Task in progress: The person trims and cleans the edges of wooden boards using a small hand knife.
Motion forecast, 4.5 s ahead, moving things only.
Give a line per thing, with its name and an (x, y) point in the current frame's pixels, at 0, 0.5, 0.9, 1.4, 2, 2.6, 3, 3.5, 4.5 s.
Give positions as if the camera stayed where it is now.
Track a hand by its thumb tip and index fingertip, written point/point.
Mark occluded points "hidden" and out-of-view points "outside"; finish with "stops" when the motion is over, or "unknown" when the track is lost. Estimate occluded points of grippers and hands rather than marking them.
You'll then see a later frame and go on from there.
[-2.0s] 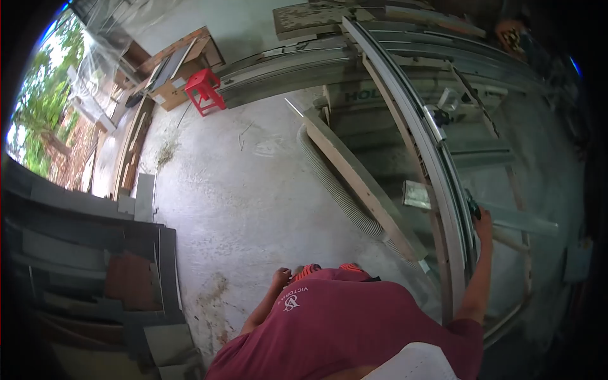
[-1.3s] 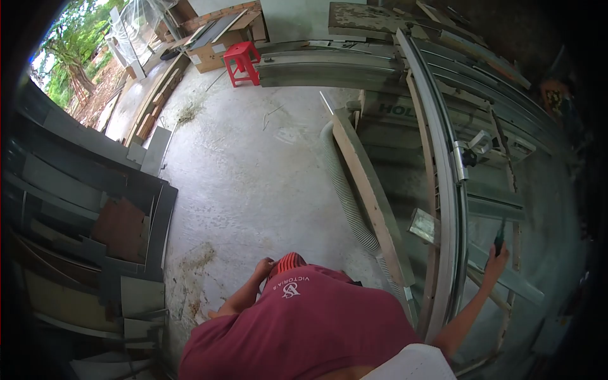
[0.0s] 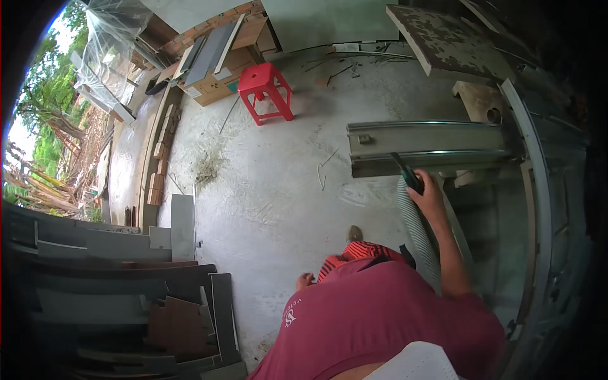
green and black utility knife: (409, 176) (339, 92) (273, 62) (243, 39) (199, 59) (182, 59) (184, 55) (191, 62) (203, 49)
narrow dark blue-grey board: (193, 54) (193, 54) (193, 54) (193, 54) (193, 54) (193, 54) (193, 54) (193, 54) (212, 44)
left hand: (312, 274)/(311, 275) (265, 195)/(265, 199) (213, 127)/(214, 131) (222, 123)/(223, 129) (184, 116)/(187, 119) (171, 84)/(173, 86) (176, 60)/(176, 62) (183, 58)/(182, 59) (197, 49)/(198, 53)
right hand: (410, 190)/(417, 173) (337, 100)/(345, 89) (271, 67)/(278, 59) (243, 40)/(246, 36) (199, 61)/(202, 58) (179, 59)/(184, 60) (180, 56)/(183, 58) (188, 62)/(191, 63) (200, 51)/(204, 52)

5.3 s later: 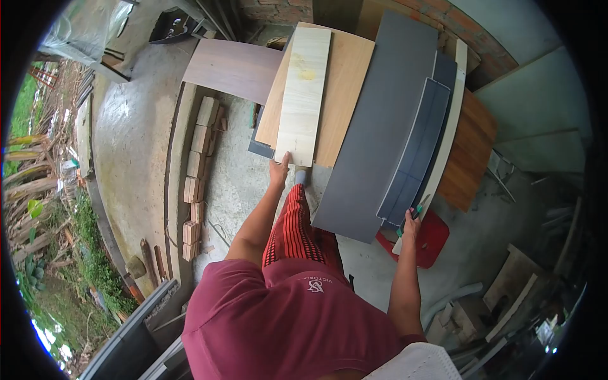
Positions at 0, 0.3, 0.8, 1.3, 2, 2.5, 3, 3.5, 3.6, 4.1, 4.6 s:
green and black utility knife: (415, 214) (416, 227) (404, 223) (410, 242) (411, 247) (399, 234) (399, 238) (395, 206) (385, 183) (348, 161) (343, 160)
narrow cream board with yellow stain: (303, 93) (304, 94) (313, 90) (386, 123) (388, 132) stops
wide light oak board with notched corners: (330, 97) (330, 97) (330, 97) (330, 97) (330, 97) (330, 97) (311, 96) (310, 94) (312, 95) (308, 95) (313, 89)
left hand: (288, 153)/(283, 160) (283, 152)/(282, 153) (294, 139)/(293, 134) (359, 172)/(358, 161) (358, 183)/(346, 179) (301, 151)/(301, 160) (279, 135)/(289, 136) (280, 133)/(288, 130) (284, 139)/(294, 136) (285, 153)/(296, 153) (257, 112)/(265, 125)
right hand: (407, 209)/(409, 208) (410, 221)/(413, 219) (398, 219)/(399, 215) (403, 241)/(404, 235) (404, 245)/(406, 240) (394, 230)/(396, 225) (391, 237)/(394, 231) (388, 203)/(383, 200) (381, 175)/(375, 175) (339, 152)/(340, 153) (334, 150)/(335, 160)

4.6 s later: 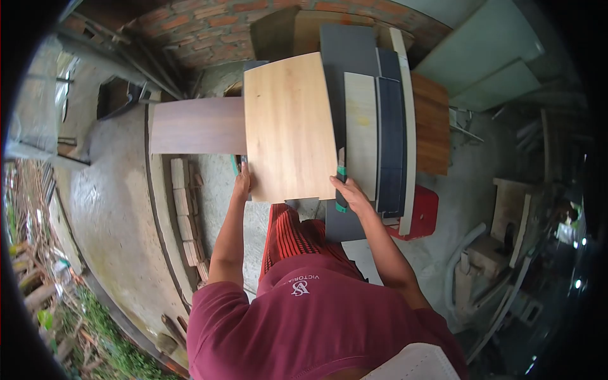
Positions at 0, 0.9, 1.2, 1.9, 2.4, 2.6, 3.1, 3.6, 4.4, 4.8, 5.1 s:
green and black utility knife: (341, 182) (416, 213) (418, 209) (412, 226) (385, 261) (404, 271) (443, 302) (385, 277) (323, 152) (324, 144) (326, 146)
wide light oak board with notched corners: (290, 128) (372, 152) (380, 153) (379, 152) (378, 158) stops
left hand: (244, 165)/(254, 173) (327, 175)/(327, 187) (344, 176)/(340, 185) (351, 194)/(343, 187) (358, 248)/(353, 243) (388, 285)/(382, 278) (431, 316)/(426, 307) (381, 282)/(379, 282) (328, 159)/(318, 157) stops
right hand: (332, 178)/(333, 184) (412, 209)/(405, 210) (416, 204)/(409, 204) (410, 220)/(406, 222) (385, 259)/(381, 256) (404, 274)/(398, 263) (407, 318)/(405, 309) (390, 311)/(387, 304) (347, 325)/(344, 323) (326, 333)/(322, 332) (337, 331)/(334, 329)

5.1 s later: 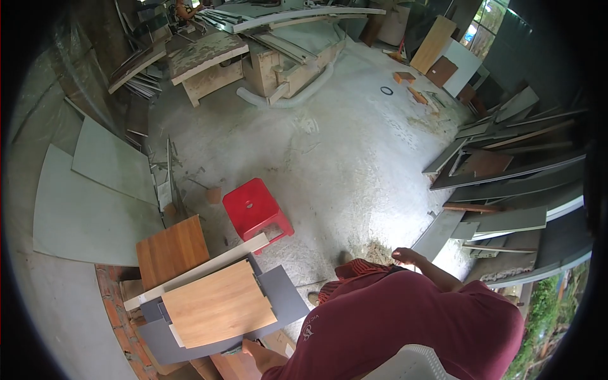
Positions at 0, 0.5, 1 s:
left hand: (240, 340)/(242, 348) (240, 286)/(238, 289) (415, 111)/(416, 112)
right hand: (393, 256)/(394, 256) (389, 203)/(388, 202) (419, 83)/(416, 80)

